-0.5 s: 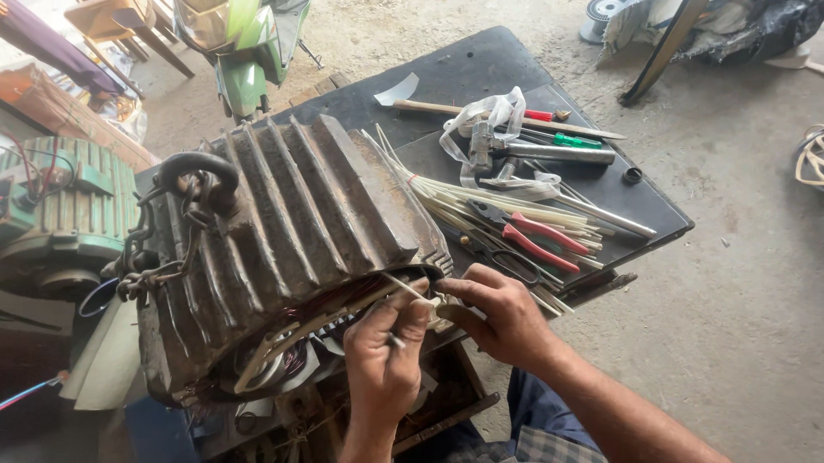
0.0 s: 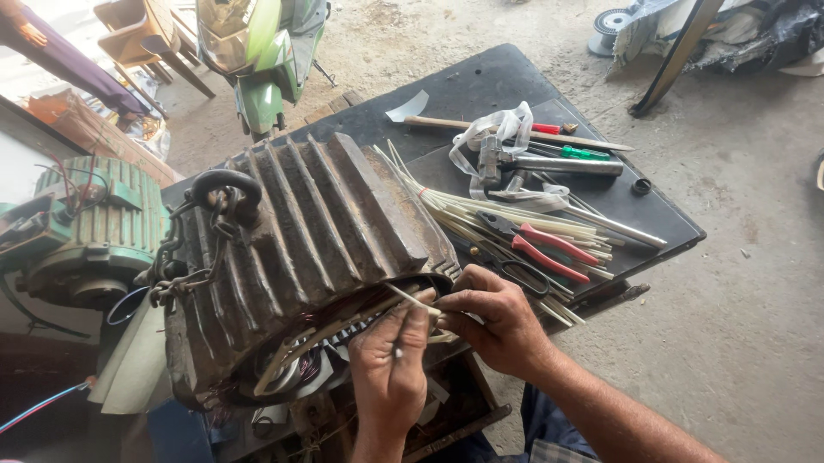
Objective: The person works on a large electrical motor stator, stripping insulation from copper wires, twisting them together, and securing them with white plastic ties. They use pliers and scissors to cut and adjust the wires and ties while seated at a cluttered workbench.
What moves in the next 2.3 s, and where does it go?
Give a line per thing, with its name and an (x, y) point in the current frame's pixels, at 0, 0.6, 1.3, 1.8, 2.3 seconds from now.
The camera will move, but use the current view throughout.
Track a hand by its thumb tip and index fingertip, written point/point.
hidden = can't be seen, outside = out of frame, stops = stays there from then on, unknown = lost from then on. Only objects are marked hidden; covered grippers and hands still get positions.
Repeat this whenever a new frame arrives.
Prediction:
thin white plastic tie: (398, 350) (351, 419) (373, 383) (394, 382) (409, 369)
left hand: (418, 311)/(431, 295) (369, 388)/(384, 379) (389, 362)/(393, 365) (391, 358)/(384, 347) (397, 345)/(395, 331)
right hand: (437, 321)/(435, 306) (475, 324)/(469, 311) (421, 338)/(426, 326) (424, 326)/(424, 325) (423, 323)/(423, 322)

